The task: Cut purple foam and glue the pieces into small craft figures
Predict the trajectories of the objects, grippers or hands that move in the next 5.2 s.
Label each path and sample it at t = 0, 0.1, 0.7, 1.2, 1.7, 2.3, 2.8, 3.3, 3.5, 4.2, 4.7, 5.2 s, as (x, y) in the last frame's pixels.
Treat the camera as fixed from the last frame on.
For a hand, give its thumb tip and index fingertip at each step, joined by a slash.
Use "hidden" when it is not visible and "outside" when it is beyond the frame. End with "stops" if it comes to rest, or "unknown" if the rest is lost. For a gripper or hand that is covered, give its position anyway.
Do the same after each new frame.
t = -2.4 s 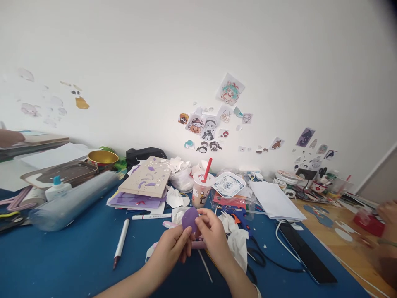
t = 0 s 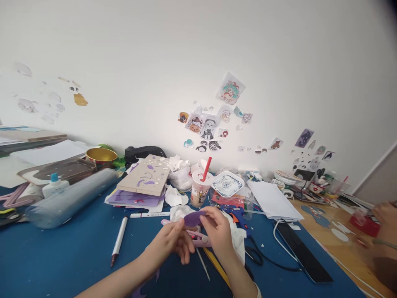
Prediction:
purple foam oval: (194, 219) (189, 223) (178, 230) (176, 226) (179, 229) (187, 257) (167, 240) (175, 234) (188, 228) (194, 228) (168, 233) (169, 236)
left hand: (187, 216)/(196, 239) (180, 208)/(199, 230) (169, 205)/(197, 206) (165, 204)/(194, 205) (176, 206)/(185, 212) (179, 208)/(189, 213) (172, 206)/(183, 223) (175, 208)/(188, 217) (183, 214)/(186, 224) (189, 223)/(189, 224) (175, 207)/(189, 214) (176, 210)/(186, 216)
right hand: (202, 217)/(198, 213) (202, 221)/(193, 221) (172, 244)/(175, 209) (168, 252)/(172, 213) (189, 225)/(186, 228) (192, 239)/(186, 239) (183, 237)/(175, 230) (183, 239)/(179, 240) (200, 227)/(199, 226) (202, 228)/(198, 221) (171, 250)/(173, 229) (173, 246)/(167, 233)

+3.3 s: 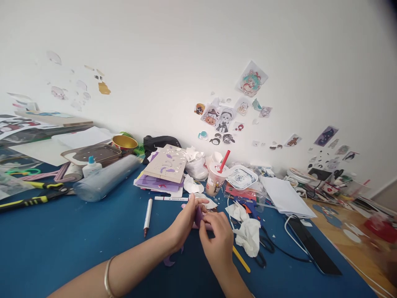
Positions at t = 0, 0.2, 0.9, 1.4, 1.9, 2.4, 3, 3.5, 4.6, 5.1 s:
purple foam oval: (198, 216) (209, 212) (215, 213) (193, 215) (193, 218) (184, 209) (169, 191) (176, 196) (167, 214) (172, 255)
pink mini hair straightener: (207, 224) (207, 224) (207, 224) (207, 224) (207, 224) (207, 224) (200, 213) (216, 204) (226, 199) (225, 198)
purple foam crescent: (169, 261) (169, 261) (169, 261) (169, 261) (169, 261) (169, 261) (169, 261) (169, 261) (169, 261) (183, 260)
left hand: (198, 194)/(209, 203) (206, 200)/(207, 209) (212, 208)/(211, 209) (197, 193)/(209, 200) (197, 196)/(207, 202) (187, 187)/(193, 199) (168, 175)/(175, 180) (177, 179)/(182, 186) (184, 207)/(178, 209) (191, 242)/(191, 250)
right hand: (205, 221)/(202, 221) (220, 212)/(218, 212) (223, 213)/(217, 208) (197, 229)/(197, 212) (197, 226)/(191, 215) (214, 223)/(206, 222) (208, 225)/(210, 213) (220, 210)/(225, 204) (224, 207)/(230, 200) (222, 207)/(228, 200)

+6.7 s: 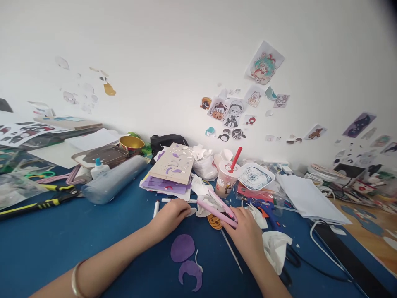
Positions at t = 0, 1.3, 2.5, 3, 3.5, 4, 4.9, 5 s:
pink mini hair straightener: (219, 210) (233, 220) stops
small white foam oval: (191, 212) (196, 215) (195, 214) (200, 212) (199, 213) (199, 215) (192, 207) (193, 208)
left hand: (190, 209)/(189, 217) (198, 205)/(200, 209) (192, 201)/(189, 218) (199, 209)/(196, 222) (200, 213)/(197, 210) (192, 200)/(192, 205) (195, 202)/(195, 200) (196, 203)/(196, 200)
right hand: (223, 219)/(228, 211) (202, 218)/(198, 222) (206, 217)/(202, 220) (200, 218)/(206, 225) (199, 218)/(207, 225) (199, 218)/(203, 228) (261, 205)/(258, 206) (247, 214)/(243, 209)

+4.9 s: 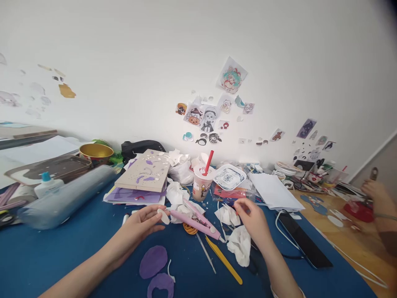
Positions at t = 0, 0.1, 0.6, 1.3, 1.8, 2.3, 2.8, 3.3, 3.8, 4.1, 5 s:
pink mini hair straightener: (197, 221) (197, 221) (192, 216) (209, 227) stops
small white foam oval: (164, 217) (164, 218) (167, 223) (192, 211) (194, 218) (191, 215) (195, 216) stops
blue hot glue gun: (234, 204) (234, 204) (234, 204) (246, 204) (239, 197) (230, 208) (228, 215) (229, 214) (230, 215) (231, 215) (233, 213)
left hand: (166, 210)/(168, 208) (167, 211)/(169, 209) (171, 215)/(172, 212) (194, 203)/(196, 200) (197, 210)/(200, 208) (194, 209)/(203, 210) (196, 213)/(204, 213) stops
right hand: (232, 205)/(230, 206) (220, 216)/(217, 211) (198, 228)/(196, 221) (236, 204)/(241, 207) (238, 199)/(236, 206) (228, 212)/(224, 215) (223, 217)/(227, 229) (224, 217)/(223, 227) (227, 216)/(224, 230) (226, 215)/(225, 230) (229, 212)/(226, 227)

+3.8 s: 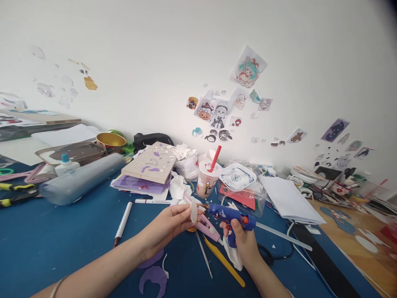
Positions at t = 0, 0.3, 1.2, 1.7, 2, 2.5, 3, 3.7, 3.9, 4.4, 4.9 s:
small white foam oval: (194, 212) (194, 212) (193, 214) (194, 214) (194, 214) (194, 214) (194, 216) (192, 215) (190, 220) (175, 214) hidden
blue hot glue gun: (233, 217) (234, 217) (236, 215) (235, 216) (234, 215) (234, 214) (235, 217) (233, 214) (234, 212) (237, 213) (243, 212)
left hand: (195, 207)/(204, 210) (195, 207)/(204, 212) (195, 210)/(204, 212) (196, 209)/(205, 213) (195, 210)/(204, 213) (195, 211)/(204, 213) (195, 210)/(205, 210) (194, 210)/(201, 204) (194, 213)/(200, 211) (179, 207)/(181, 212) unknown
right hand: (230, 217)/(225, 232) (229, 216)/(227, 232) (233, 213)/(228, 229) (233, 214)/(229, 230) (233, 214)/(228, 229) (233, 212)/(227, 228) (236, 213)/(230, 232) (236, 210)/(226, 215) (237, 209)/(226, 211) (239, 208)/(227, 214) (242, 206)/(229, 210)

